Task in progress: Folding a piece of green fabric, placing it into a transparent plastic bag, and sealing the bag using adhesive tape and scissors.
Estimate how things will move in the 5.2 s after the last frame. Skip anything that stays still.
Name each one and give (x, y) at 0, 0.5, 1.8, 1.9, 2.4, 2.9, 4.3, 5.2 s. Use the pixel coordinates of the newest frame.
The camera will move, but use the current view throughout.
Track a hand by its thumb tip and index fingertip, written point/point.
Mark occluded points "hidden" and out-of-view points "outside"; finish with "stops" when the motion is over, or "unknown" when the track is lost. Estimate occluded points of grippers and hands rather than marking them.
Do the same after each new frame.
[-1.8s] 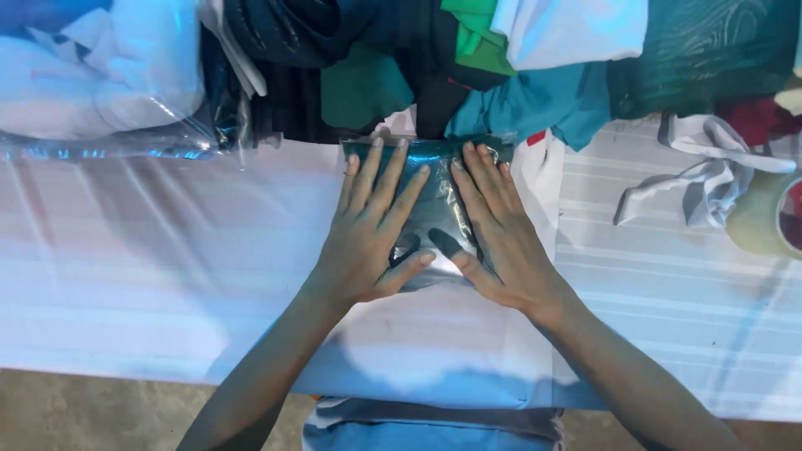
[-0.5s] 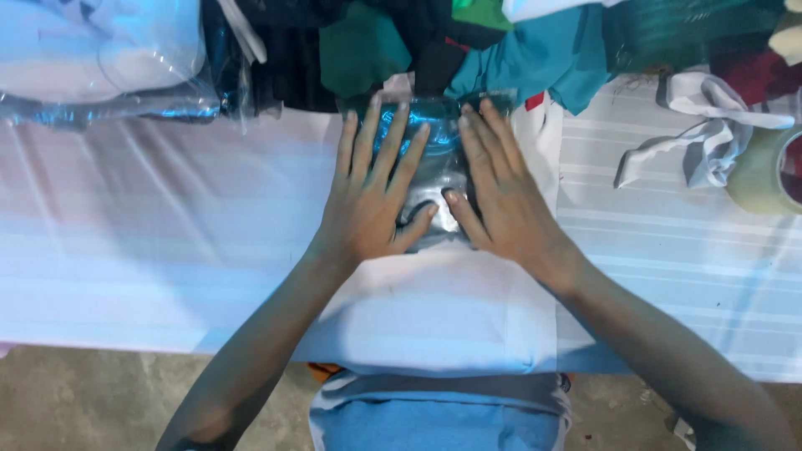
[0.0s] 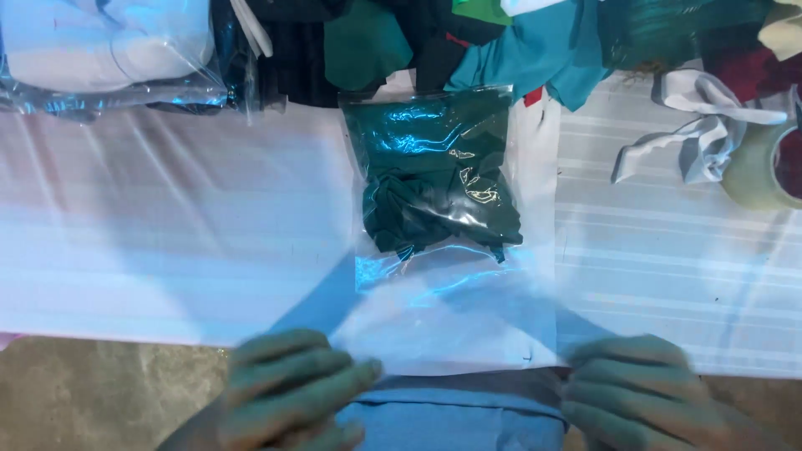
clear plastic bag with green fabric: (436, 178) (433, 179) (439, 174) (440, 173) (442, 172) (443, 170) (450, 216) (452, 238)
left hand: (349, 384)/(379, 341) (470, 187)/(446, 104) (479, 187)/(455, 96) (479, 187)/(456, 96) (479, 185)/(458, 96) (477, 191)/(459, 92) (375, 330)/(384, 307) (375, 327)/(375, 302)
right hand: (606, 420)/(582, 386) (420, 205)/(426, 104) (405, 371)/(360, 288) (407, 390)/(361, 301) (444, 340)/(416, 309) (458, 315)/(445, 293) (527, 331)/(527, 323) (537, 337)/(523, 321)

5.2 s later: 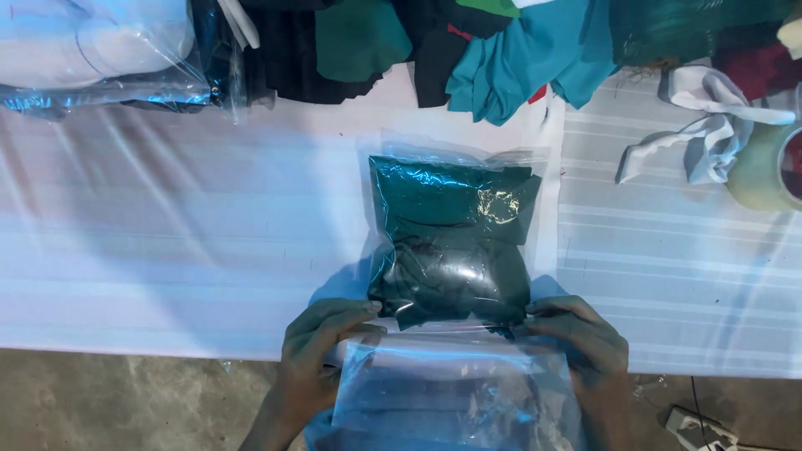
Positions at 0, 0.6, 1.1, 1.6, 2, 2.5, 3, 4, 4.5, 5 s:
clear plastic bag with green fabric: (451, 244) (459, 229) (465, 224) (464, 227) (447, 210) (447, 205) (426, 260) (446, 211) (452, 217) (454, 209)
left hand: (375, 340)/(374, 315) (385, 264)/(357, 245) (391, 273)/(380, 245) (419, 309)/(395, 248) (381, 254)/(366, 232) (470, 305)/(441, 244) (463, 307)/(456, 250) (437, 284)/(439, 243) (410, 187)/(409, 158) (403, 162)/(379, 110)
right hand: (541, 346)/(525, 328) (542, 271)/(526, 294) (537, 264)/(555, 258) (497, 320)/(534, 256) (427, 385)/(439, 325) (516, 285)/(512, 236) (474, 351)/(512, 283) (483, 301)/(497, 246) (537, 125)/(541, 116) (541, 128)/(547, 125)

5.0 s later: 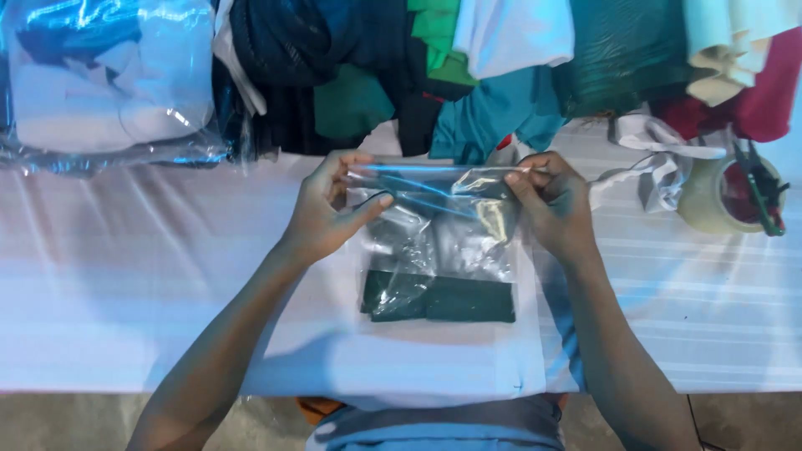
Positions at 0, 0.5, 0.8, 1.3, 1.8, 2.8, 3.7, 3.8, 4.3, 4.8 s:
clear plastic bag with green fabric: (439, 243) (444, 235) (446, 233) (434, 210) (434, 209) (438, 212) (437, 219) (437, 219) (437, 216) (434, 222)
left hand: (392, 204)/(370, 161) (397, 217)/(383, 156) (395, 246)/(373, 147) (394, 236)/(389, 177) (381, 229)/(384, 206) (381, 208)/(344, 194) (375, 180)/(368, 140) (379, 173)/(371, 136) (380, 155)/(368, 138) (363, 127)/(353, 101)
right hand: (510, 172)/(515, 169) (533, 186)/(503, 155) (490, 175)/(497, 176) (513, 220)/(512, 193) (484, 229)/(495, 207) (515, 179)/(516, 181) (511, 170)/(517, 145) (507, 162)/(515, 136) (512, 146)/(524, 132) (495, 140)/(542, 80)

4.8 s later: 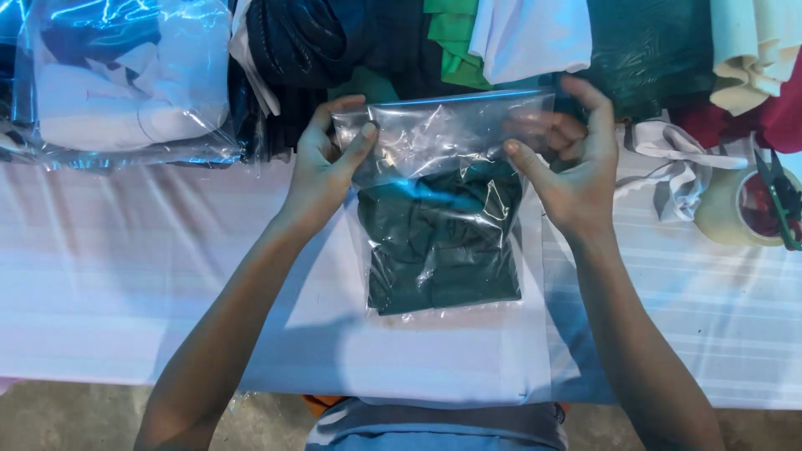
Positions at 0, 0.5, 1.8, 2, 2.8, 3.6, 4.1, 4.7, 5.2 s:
clear plastic bag with green fabric: (441, 228) (440, 238) (447, 272) (449, 274) (454, 280) (461, 212) (460, 200) (463, 205) (460, 210)
left hand: (373, 132)/(363, 105) (380, 151)/(386, 146) (376, 230)/(385, 230) (361, 228)/(383, 227) (458, 338)/(450, 272) (464, 261)/(463, 218) (418, 244)/(411, 197) (386, 183)/(386, 164) (397, 251)/(422, 204)
right hand: (505, 147)/(555, 87) (496, 175)/(506, 153) (476, 280)/(473, 224) (466, 264)/(459, 249) (449, 352)/(465, 275) (460, 246)/(469, 211) (520, 242)/(543, 189) (555, 187)/(578, 143) (557, 189)/(555, 171)

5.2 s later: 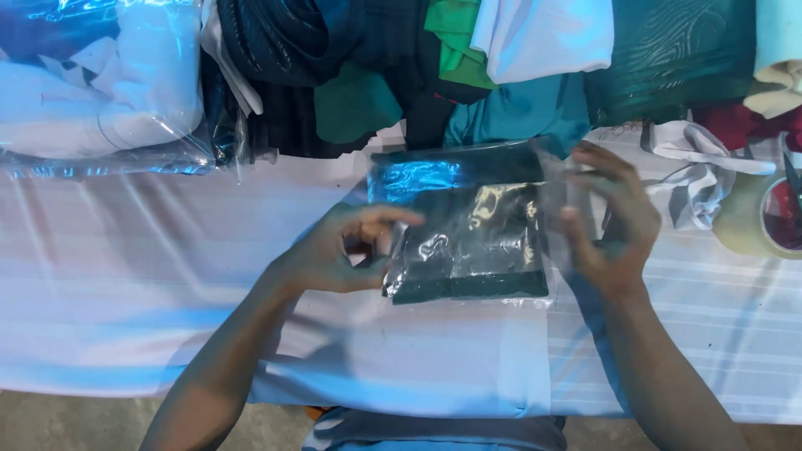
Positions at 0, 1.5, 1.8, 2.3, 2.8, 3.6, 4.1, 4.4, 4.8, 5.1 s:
clear plastic bag with green fabric: (461, 223) (450, 215) (450, 217) (452, 216) (453, 221) (455, 234) (454, 237) (456, 239) (460, 246) (462, 252)
left hand: (392, 268)/(420, 217) (461, 291)/(462, 242) (461, 291)/(461, 241) (463, 294)/(460, 241) (465, 298)/(464, 246) (387, 197)/(367, 152) (385, 202)/(366, 153) (390, 195)/(380, 164) (388, 201)/(382, 184) (409, 247)/(405, 241)
right hand: (568, 206)/(567, 183) (512, 250)/(518, 198) (526, 233)/(535, 191) (550, 197)/(558, 173) (541, 206)/(554, 181) (552, 191)/(549, 183) (550, 201)/(551, 193) (542, 199)/(540, 193) (555, 194)/(547, 195) (533, 213)/(538, 220)

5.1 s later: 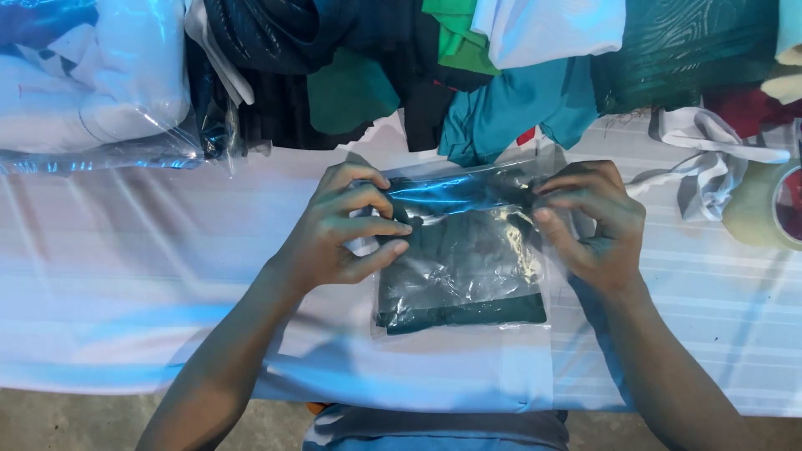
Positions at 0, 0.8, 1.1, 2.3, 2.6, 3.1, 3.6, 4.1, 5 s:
clear plastic bag with green fabric: (461, 248) (452, 228) (453, 223) (464, 219) (464, 209) (435, 249) stops
roll of clear adhesive tape: (772, 208) (772, 208) (772, 208) (789, 202) outside (532, 236) (443, 187) (437, 219) (456, 184)
small dark scissors: outside outside outside outside (793, 200) (597, 255) (559, 221) (477, 311) (446, 294)
left hand: (406, 242)/(402, 236) (451, 290)/(475, 274) (444, 280)/(468, 263) (456, 297)/(469, 260) (444, 269)/(464, 253) (474, 289)/(485, 220) (414, 199)/(423, 202) (414, 221)/(399, 219) (383, 184)/(386, 190)
right hand: (535, 206)/(540, 212) (607, 160)/(607, 182) (614, 158)/(616, 176) (737, 187)/outside outside (511, 291)/(625, 145) (470, 289)/(576, 146) (440, 248)/(474, 211) (445, 216)/(440, 203)

